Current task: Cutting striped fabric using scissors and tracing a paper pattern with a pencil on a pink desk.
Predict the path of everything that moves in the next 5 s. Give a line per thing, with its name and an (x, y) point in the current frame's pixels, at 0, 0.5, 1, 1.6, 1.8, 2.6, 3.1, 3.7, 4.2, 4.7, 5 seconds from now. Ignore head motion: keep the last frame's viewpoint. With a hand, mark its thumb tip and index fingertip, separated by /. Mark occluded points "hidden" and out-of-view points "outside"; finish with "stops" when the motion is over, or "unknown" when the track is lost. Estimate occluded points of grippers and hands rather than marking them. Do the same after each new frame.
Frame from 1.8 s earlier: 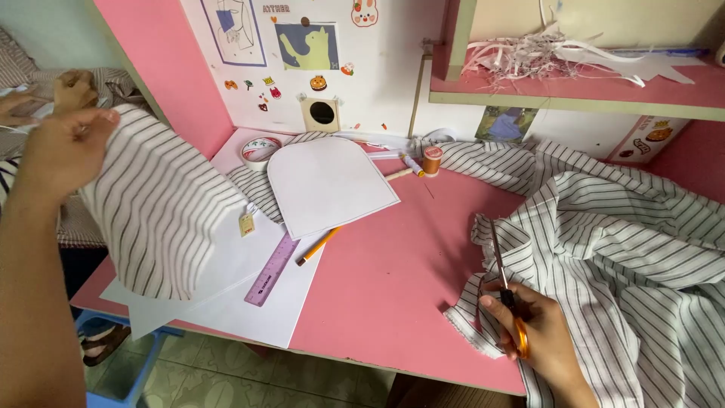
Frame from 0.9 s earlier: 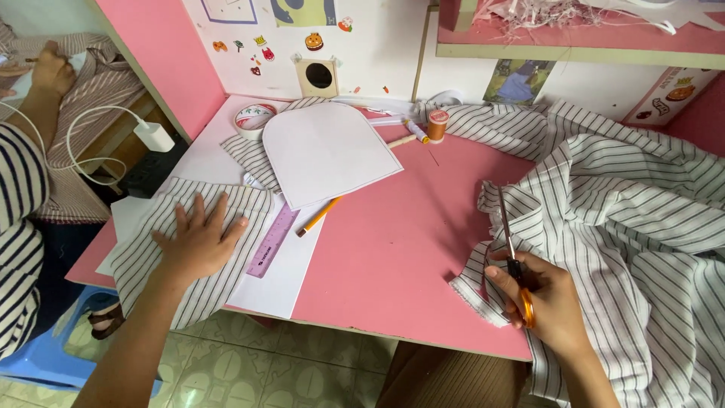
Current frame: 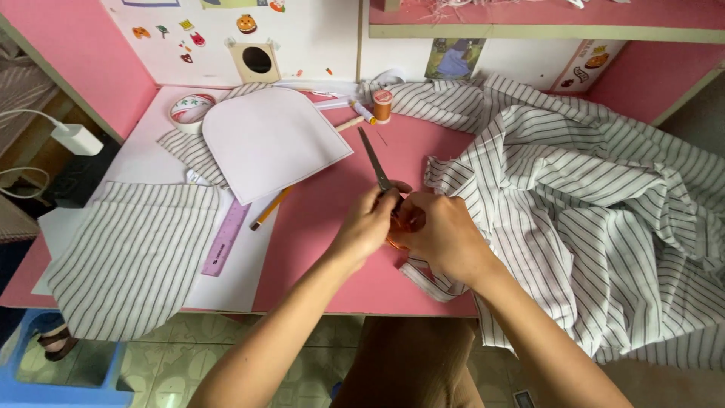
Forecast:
orange-handled scissors: (391, 197) (367, 128) (351, 155) stops
large striped fabric: (566, 198) (566, 198) (642, 189) (610, 187) (596, 191) (597, 177) (586, 179) (578, 185) (573, 195) (581, 170) (574, 179)
left hand: (404, 190)/(417, 186) (374, 138)/(368, 124) (462, 223)/(472, 171) (411, 168)/(427, 152) (489, 214)/(505, 204) (492, 253)/(505, 206) (487, 291)/(485, 236) (467, 175)/(459, 162) (519, 262)/(524, 223) (490, 170)/(507, 158) (466, 164)/(476, 150)
right hand: (398, 239)/(403, 222) (579, 194)/(578, 190) (536, 214)/(545, 199) (504, 168)/(537, 167) (502, 165)/(529, 165) (523, 195)/(513, 184) (513, 195)/(524, 159) (504, 234)/(491, 215) (531, 160)/(530, 147) (544, 145)/(531, 129) (489, 200)/(491, 172)

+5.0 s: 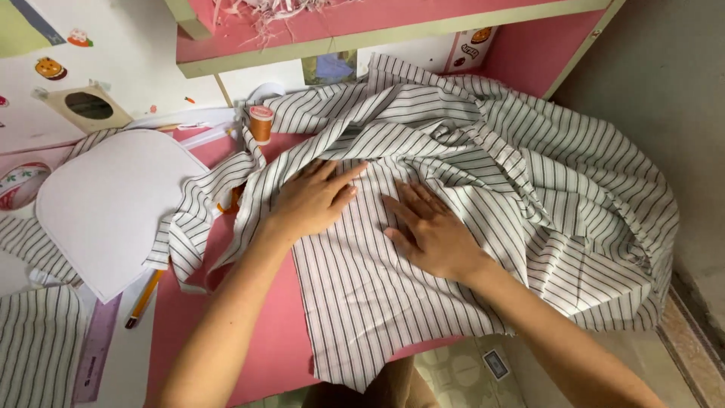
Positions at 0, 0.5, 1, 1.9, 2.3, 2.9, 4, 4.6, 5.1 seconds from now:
white paper pattern: (113, 209) (113, 209) (113, 209) (124, 194) (83, 187) (374, 225) (381, 270) stops
left hand: (354, 190)/(365, 167) (389, 297)/(377, 235) (390, 229)/(404, 208) (138, 203)/(78, 173) (16, 210)/outside (306, 218)/(299, 203) (325, 272)/(323, 255) (320, 276)/(324, 259) (318, 272)/(317, 256)
right hand: (382, 231)/(380, 197) (394, 209)/(382, 187) (377, 281)/(386, 229) (353, 304)/(356, 240) (344, 343)/(333, 273) (502, 229)/(482, 214) (441, 280)/(430, 258) (425, 290)/(422, 260) (428, 298)/(428, 265)

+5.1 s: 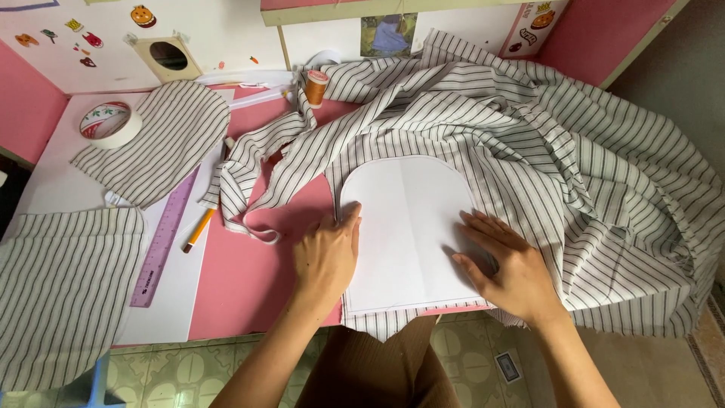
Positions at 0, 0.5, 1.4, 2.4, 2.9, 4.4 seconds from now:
left hand: (355, 223)/(355, 211) (354, 222)/(355, 209) (368, 213)/(380, 190) (433, 286)/(414, 192) (429, 285)/(409, 191) (435, 290)/(432, 193)
right hand: (456, 261)/(460, 232) (453, 261)/(457, 233) (456, 264)/(457, 232) (487, 234)/(475, 208) stops

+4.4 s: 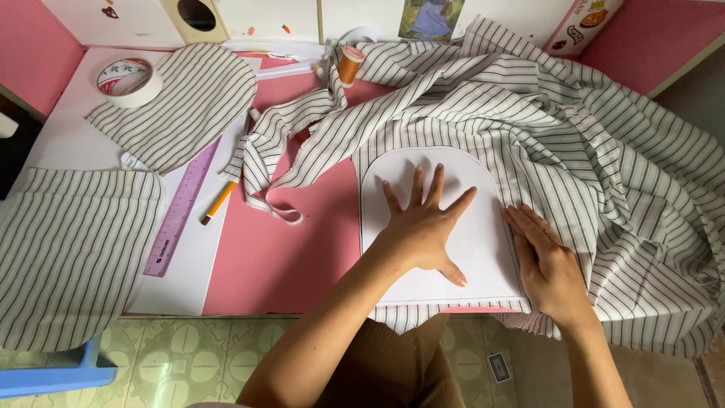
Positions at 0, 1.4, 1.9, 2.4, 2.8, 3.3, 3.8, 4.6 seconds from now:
large striped fabric: (521, 159) (521, 159) (521, 159) (528, 145) (543, 152) stops
orange pencil: (219, 201) (152, 249) (456, 80) (444, 81) (495, 124) (484, 120) (489, 122) (525, 134)
left hand: (466, 290)/(470, 190) (395, 233)/(470, 179) (450, 273)/(480, 176) (432, 233)/(486, 172) (426, 235)/(486, 173) (420, 235)/(482, 177) (425, 235)/(488, 176) (459, 280)/(481, 176)
right hand: (518, 240)/(509, 208) (173, 253)/(158, 254) (471, 28)/(418, 71) (460, 41)/(406, 74) (452, 104)/(448, 126) (429, 121)/(443, 131) (435, 126)/(448, 132) (469, 131)/(479, 139)

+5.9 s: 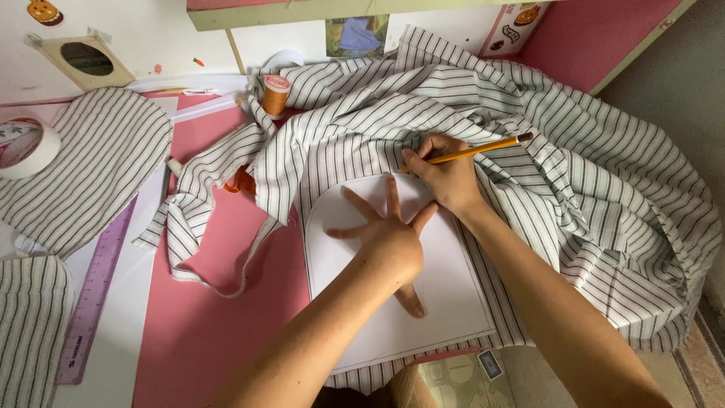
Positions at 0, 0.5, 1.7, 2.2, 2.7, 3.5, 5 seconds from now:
orange pencil: (464, 153) (466, 154) (505, 178) (505, 187) (522, 220) (549, 286) (514, 232)
left hand: (389, 288)/(437, 202) (385, 279)/(445, 196) (321, 215)/(343, 156) (407, 283)/(426, 182) (422, 301)/(428, 198) (461, 284)/(431, 210) (478, 314)/(438, 217)
right hand: (401, 151)/(413, 158) (404, 152)/(417, 159) (441, 170)/(451, 179) (451, 177)/(457, 185) (459, 205)/(468, 213) (520, 221)/(489, 218) (464, 207)/(471, 222)

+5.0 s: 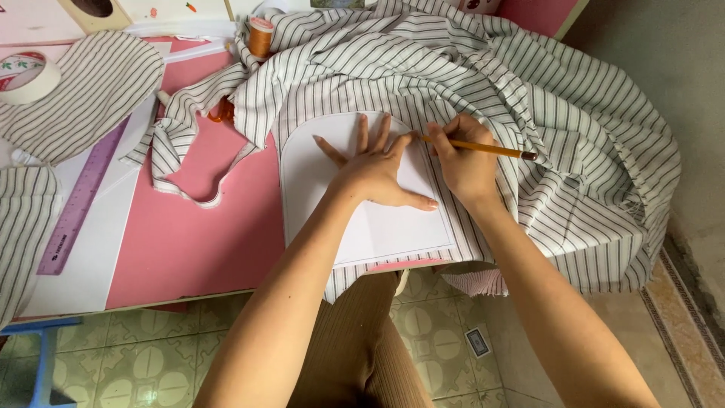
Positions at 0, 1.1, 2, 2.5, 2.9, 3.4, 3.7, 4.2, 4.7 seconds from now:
orange pencil: (478, 147) (490, 183) (541, 201) (511, 171) (488, 164) (479, 156) (474, 157) (490, 190) (516, 235)
right hand: (432, 125)/(439, 141) (442, 156)/(447, 170) (495, 147)/(468, 159) (494, 119)/(460, 119) (440, 129)/(436, 154) (433, 128)/(434, 146) (426, 132)/(430, 146) (443, 163)/(444, 184) (456, 201)/(455, 226)

